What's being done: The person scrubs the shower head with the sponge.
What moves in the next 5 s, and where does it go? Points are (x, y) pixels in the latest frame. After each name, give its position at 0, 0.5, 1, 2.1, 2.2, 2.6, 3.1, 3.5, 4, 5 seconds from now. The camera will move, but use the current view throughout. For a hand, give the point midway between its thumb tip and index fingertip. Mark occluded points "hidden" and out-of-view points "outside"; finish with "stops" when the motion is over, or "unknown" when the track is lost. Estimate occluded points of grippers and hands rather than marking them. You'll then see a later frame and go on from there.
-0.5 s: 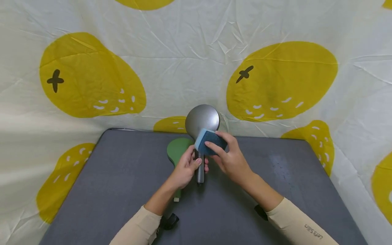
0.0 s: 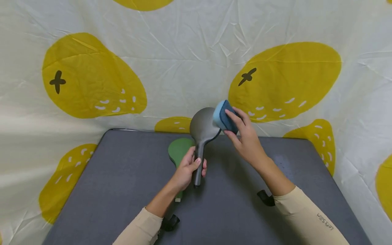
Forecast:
metallic gray shower head: (203, 134) (204, 138) (216, 136) (209, 137) (208, 136) (208, 140) (209, 139) (210, 135) (206, 139) (202, 136)
blue sponge: (226, 118) (213, 133) (210, 132) (204, 144) (203, 147) (209, 135) (220, 120) (213, 145) (226, 120) (217, 131)
left hand: (207, 155) (209, 153) (213, 154) (212, 161) (212, 161) (211, 159) (210, 157) (212, 156) (212, 159) (213, 156)
right hand: (229, 123) (216, 140) (213, 141) (207, 151) (207, 154) (212, 140) (222, 127) (215, 152) (227, 128) (221, 137)

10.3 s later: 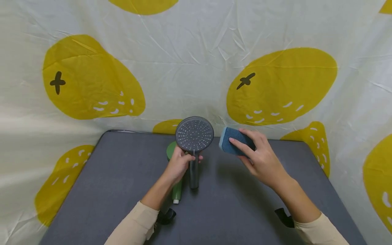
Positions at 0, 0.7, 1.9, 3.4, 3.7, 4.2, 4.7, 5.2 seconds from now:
metallic gray shower head: (194, 142) (203, 137) (202, 120) (202, 120) (198, 122) (202, 122) (203, 125) (200, 120)
blue sponge: (235, 142) (226, 144) (210, 168) (211, 142) (213, 158) (214, 154) (209, 154) (214, 164)
left hand: (196, 145) (201, 136) (201, 120) (202, 121) (199, 121) (204, 122) (205, 125) (203, 120)
right hand: (238, 150) (229, 151) (213, 173) (214, 149) (217, 165) (218, 160) (215, 158) (218, 169)

